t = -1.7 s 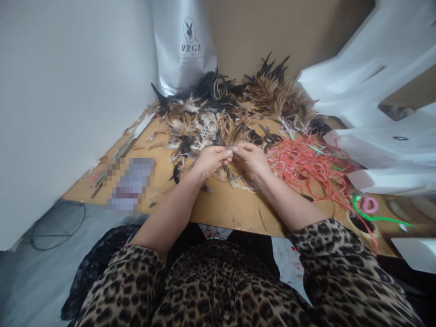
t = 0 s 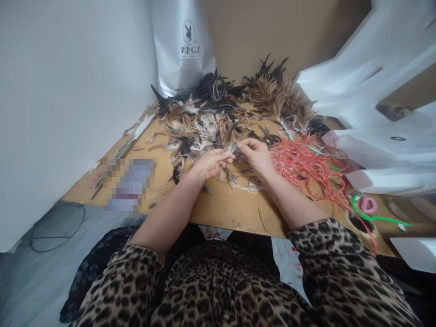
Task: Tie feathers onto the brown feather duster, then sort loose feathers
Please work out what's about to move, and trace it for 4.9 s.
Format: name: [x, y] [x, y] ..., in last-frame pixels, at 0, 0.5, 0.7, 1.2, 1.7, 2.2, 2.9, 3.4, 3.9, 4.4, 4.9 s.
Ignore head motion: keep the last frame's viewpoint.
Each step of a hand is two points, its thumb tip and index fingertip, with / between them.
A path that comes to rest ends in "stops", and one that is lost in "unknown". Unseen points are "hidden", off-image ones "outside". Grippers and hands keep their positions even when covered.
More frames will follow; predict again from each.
right hand: [237, 143]/[240, 148] [233, 148]/[237, 151] [232, 149]/[237, 152] [255, 162]/[255, 163] [250, 167]/[248, 168] [233, 150]/[234, 150] [234, 149]/[236, 152] [254, 173]/[253, 173] [242, 146]/[245, 148] [241, 147]/[239, 145] [236, 149]/[239, 152]

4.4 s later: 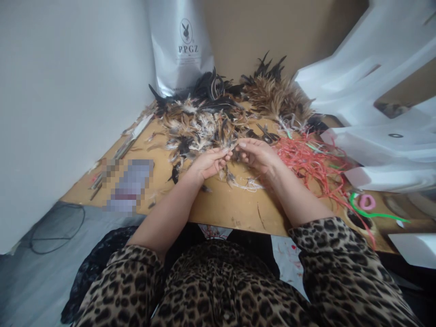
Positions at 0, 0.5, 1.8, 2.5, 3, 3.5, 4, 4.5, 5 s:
right hand: [239, 145]/[237, 144] [234, 147]/[237, 150] [240, 158]/[241, 159] [238, 147]/[240, 146] [241, 142]/[242, 137] [234, 148]/[235, 150] [245, 144]/[247, 146] [262, 159]/[261, 161] [254, 164]/[255, 166]

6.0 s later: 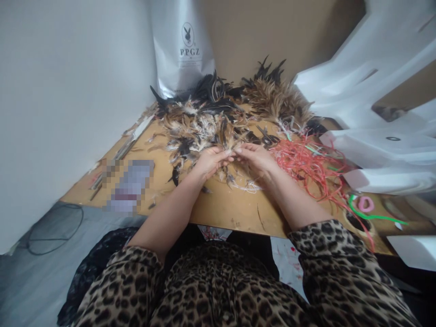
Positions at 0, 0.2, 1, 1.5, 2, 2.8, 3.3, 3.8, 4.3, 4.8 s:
right hand: [237, 149]/[237, 151] [237, 150]/[238, 150] [242, 145]/[241, 147] [249, 151]/[246, 150] [240, 160]/[238, 156] [235, 152]/[236, 151] [236, 153]/[237, 153] [233, 150]/[234, 153] [233, 151]/[236, 155] [228, 159]/[230, 146]

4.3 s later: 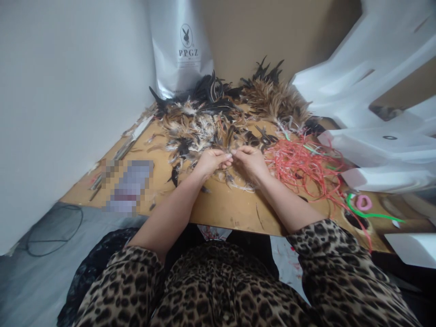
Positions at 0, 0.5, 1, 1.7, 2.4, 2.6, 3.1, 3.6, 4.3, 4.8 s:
left hand: [233, 155]/[231, 159] [229, 151]/[230, 154] [233, 154]/[233, 157] [233, 154]/[232, 159] [223, 145]/[222, 149] [222, 145]/[222, 150] [225, 151]/[226, 150] [227, 150]/[228, 151] [229, 151]/[230, 152] [231, 152]/[230, 157]
right hand: [232, 150]/[234, 154] [227, 159]/[228, 146] [228, 160]/[231, 156] [235, 149]/[237, 153] [242, 155]/[238, 151] [241, 154]/[240, 155] [242, 146]/[246, 150] [234, 148]/[234, 147] [235, 147]/[239, 152] [236, 147]/[238, 148]

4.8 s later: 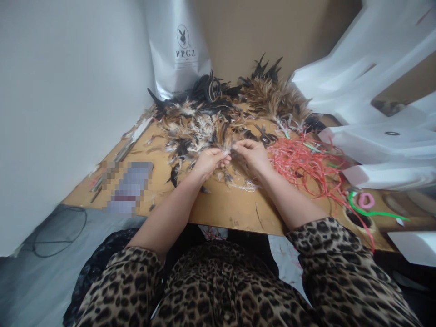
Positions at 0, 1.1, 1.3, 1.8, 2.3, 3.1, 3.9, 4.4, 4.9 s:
left hand: [229, 151]/[228, 156] [223, 148]/[224, 150] [226, 152]/[228, 152] [226, 154]/[229, 153] [230, 151]/[229, 154] [230, 153]/[229, 157] [222, 146]/[222, 150] [222, 146]/[222, 149] [228, 152]/[230, 154]
right hand: [234, 146]/[235, 147] [242, 145]/[244, 147] [237, 148]/[238, 147] [232, 152]/[232, 150] [233, 149]/[233, 150] [231, 151]/[233, 151] [242, 151]/[240, 152] [246, 153]/[245, 154] [234, 149]/[238, 149]

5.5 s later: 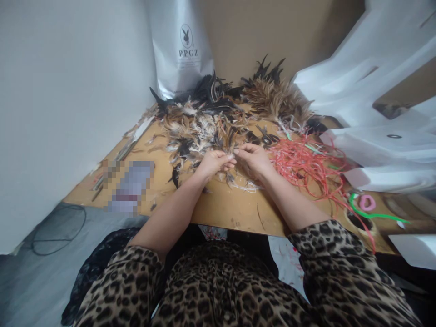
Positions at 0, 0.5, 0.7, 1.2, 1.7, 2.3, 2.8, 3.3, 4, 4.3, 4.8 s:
small bunch of brown feathers: [226, 143] [222, 140] [222, 139] [223, 141] [224, 143] [224, 141] [226, 143] [219, 136] [219, 137] [222, 139] [225, 141]
left hand: [236, 155]/[234, 161] [230, 150]/[229, 155] [228, 150]/[228, 154] [229, 153]/[230, 155] [230, 156]/[233, 155] [232, 153]/[234, 155] [235, 156]/[233, 160] [223, 146]/[223, 149] [223, 145]/[223, 148] [228, 150]/[229, 152] [231, 154]/[233, 155]
right hand: [235, 151]/[238, 152] [246, 162]/[248, 164] [250, 168]/[251, 169] [245, 149]/[247, 151] [237, 148]/[238, 150] [235, 150]/[237, 152] [234, 151]/[236, 153] [248, 152]/[246, 152] [241, 156]/[241, 158] [242, 147]/[243, 147] [232, 149]/[234, 148]

